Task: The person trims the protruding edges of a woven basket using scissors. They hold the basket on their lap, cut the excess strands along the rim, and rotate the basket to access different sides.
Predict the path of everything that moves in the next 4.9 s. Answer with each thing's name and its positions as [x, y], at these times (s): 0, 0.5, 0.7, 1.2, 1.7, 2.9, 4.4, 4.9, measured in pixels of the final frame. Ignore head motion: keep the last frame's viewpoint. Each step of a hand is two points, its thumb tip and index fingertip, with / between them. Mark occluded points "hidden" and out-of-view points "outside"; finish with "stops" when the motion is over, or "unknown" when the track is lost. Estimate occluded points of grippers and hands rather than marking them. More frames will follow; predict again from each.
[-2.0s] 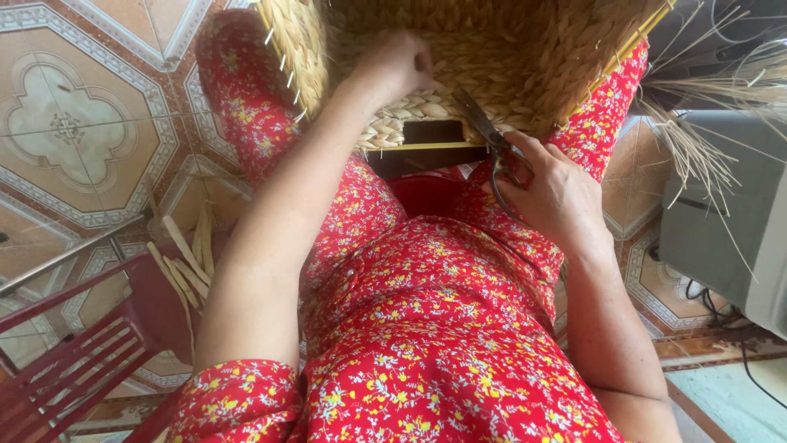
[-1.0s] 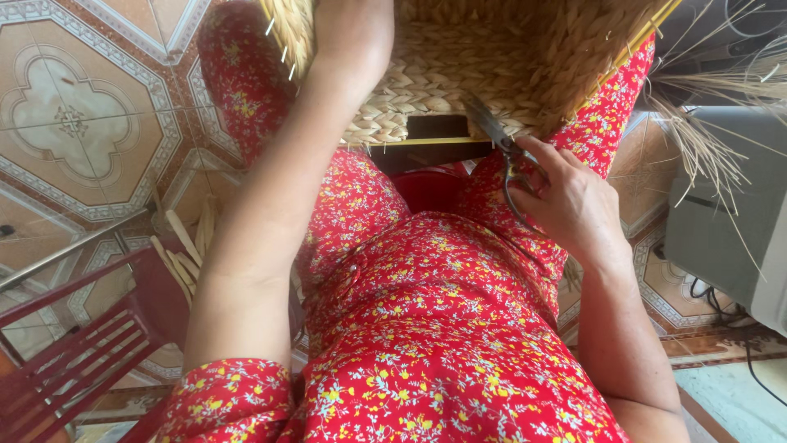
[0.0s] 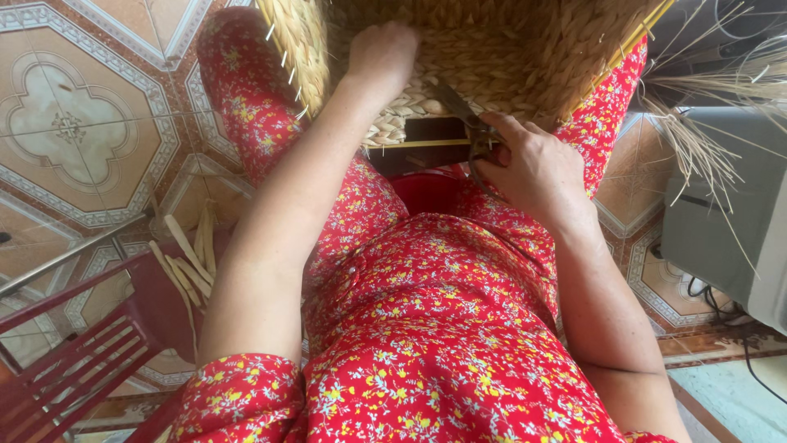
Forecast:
metal scissors: [475, 126] [462, 124] [450, 117] [433, 111] [521, 182] [552, 170] [581, 188] [541, 148]
left hand: [400, 50]/[400, 54] [403, 64]/[398, 64] [395, 63]/[395, 66] [391, 57]/[391, 59] [454, 58]/[467, 54] [521, 115]/[514, 111] unknown
right hand: [478, 166]/[488, 115] [463, 166]/[474, 113] [449, 152]/[463, 103] [432, 143]/[441, 98] [520, 225]/[532, 174] [544, 214]/[563, 163] [578, 228]/[594, 170] [539, 184]/[555, 142]

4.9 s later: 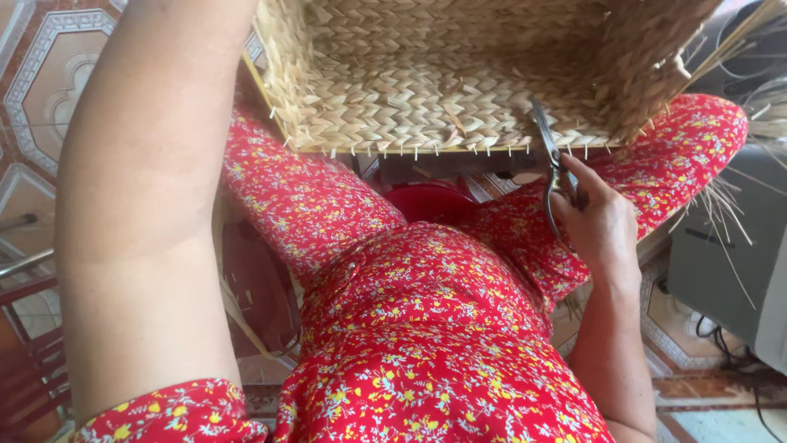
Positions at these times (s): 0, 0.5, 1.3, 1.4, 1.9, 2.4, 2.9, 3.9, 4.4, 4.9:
metal scissors: [556, 162] [570, 173] [598, 175] [600, 180] [621, 169] [606, 150] [593, 142] [586, 134] [571, 123] [581, 141]
right hand: [551, 198]/[569, 156] [566, 211]/[590, 167] [595, 215]/[610, 168] [600, 217]/[615, 171] [602, 215]/[639, 165] [592, 191]/[621, 147] [580, 171]/[602, 139] [574, 176]/[604, 125] [565, 150]/[582, 111] [567, 173]/[591, 127]

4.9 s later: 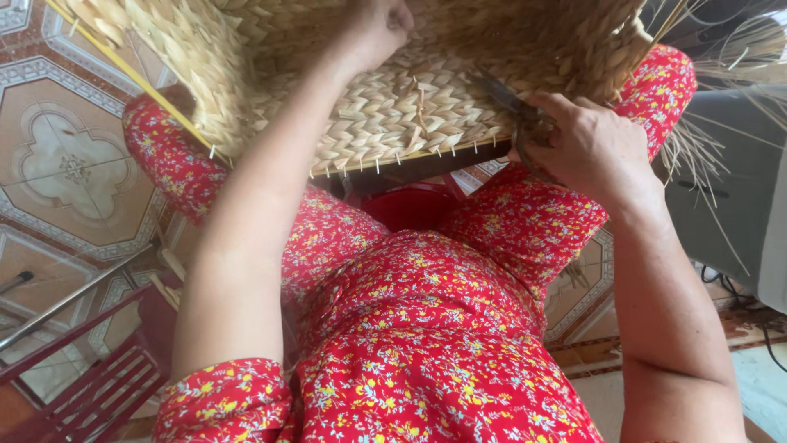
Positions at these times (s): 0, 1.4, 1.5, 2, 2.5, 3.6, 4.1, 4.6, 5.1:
metal scissors: [524, 113] [447, 87] [444, 89] [470, 85] [451, 80] [482, 123] [477, 136] [457, 125] [494, 127]
left hand: [402, 31]/[407, 27] [403, 51]/[398, 53] [405, 49]/[399, 52] [390, 39]/[391, 46] [405, 39]/[408, 39] [430, 74]/[423, 73] [406, 92]/[398, 88] [390, 80]/[386, 79] [374, 87]/[374, 79]
right hand: [515, 149]/[532, 96] [455, 120]/[458, 71] [455, 121]/[454, 74] [474, 121]/[476, 73] [454, 107]/[454, 67] [488, 157]/[484, 110] [480, 175]/[483, 114] [452, 174]/[458, 111] [490, 181]/[495, 122]

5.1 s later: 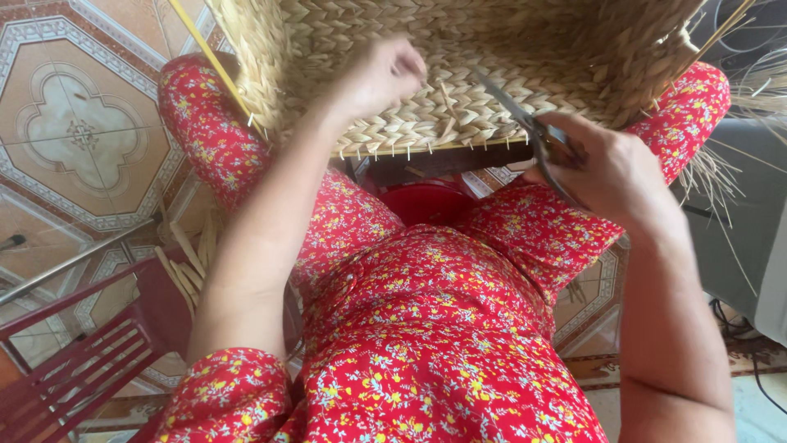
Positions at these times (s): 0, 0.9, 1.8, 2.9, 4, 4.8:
metal scissors: [535, 128] [513, 168] [557, 185] [506, 142] [431, 108] [415, 96]
left hand: [418, 79]/[419, 71] [430, 92]/[426, 84] [511, 114]/[512, 106] [380, 77]/[374, 68] [359, 75]/[362, 74] [334, 45]/[338, 50]
right hand: [525, 179]/[536, 123] [520, 206]/[520, 154] [564, 224]/[565, 173] [508, 190]/[518, 129] [434, 154]/[439, 89] [425, 135]/[423, 77]

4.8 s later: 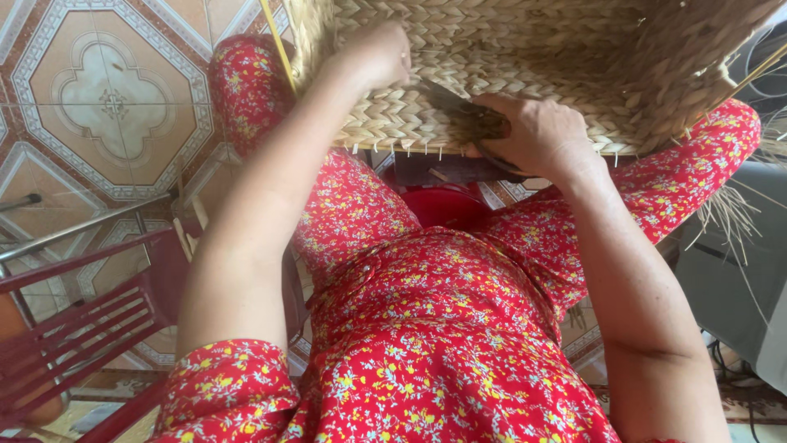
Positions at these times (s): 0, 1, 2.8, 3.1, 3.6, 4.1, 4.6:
metal scissors: [467, 112] [439, 118] [468, 96] [529, 109] [643, 145] [531, 122] [533, 124]
left hand: [392, 52]/[394, 56] [373, 63]/[373, 52] unknown
right hand: [472, 151]/[478, 96] [447, 149]/[444, 102] [464, 123]/[472, 81] [519, 127]/[533, 85] [612, 183]/[645, 132] [530, 149]/[540, 106] [532, 154]/[539, 112]

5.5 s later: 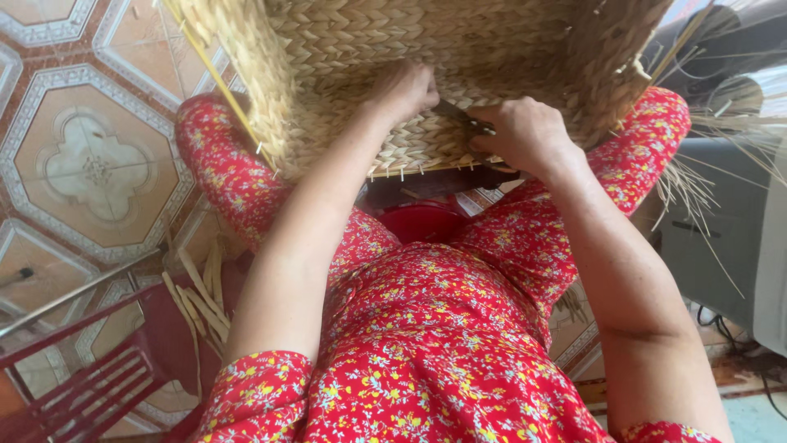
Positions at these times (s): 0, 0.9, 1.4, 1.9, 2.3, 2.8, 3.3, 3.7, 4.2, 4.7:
woven rectangular basket: [424, 68] [424, 68] [424, 68] outside outside [210, 9] [200, 87] [344, 1] outside outside
metal scissors: [467, 119] [552, 123] outside outside outside stops
left hand: [428, 99]/[422, 100] [427, 75]/[424, 70] [280, 67]/[278, 56] [255, 34]/[238, 5] [245, 17]/outside outside outside outside outside outside
right hand: [472, 145]/[469, 110] [555, 160]/[555, 117] outside outside outside outside outside outside outside outside

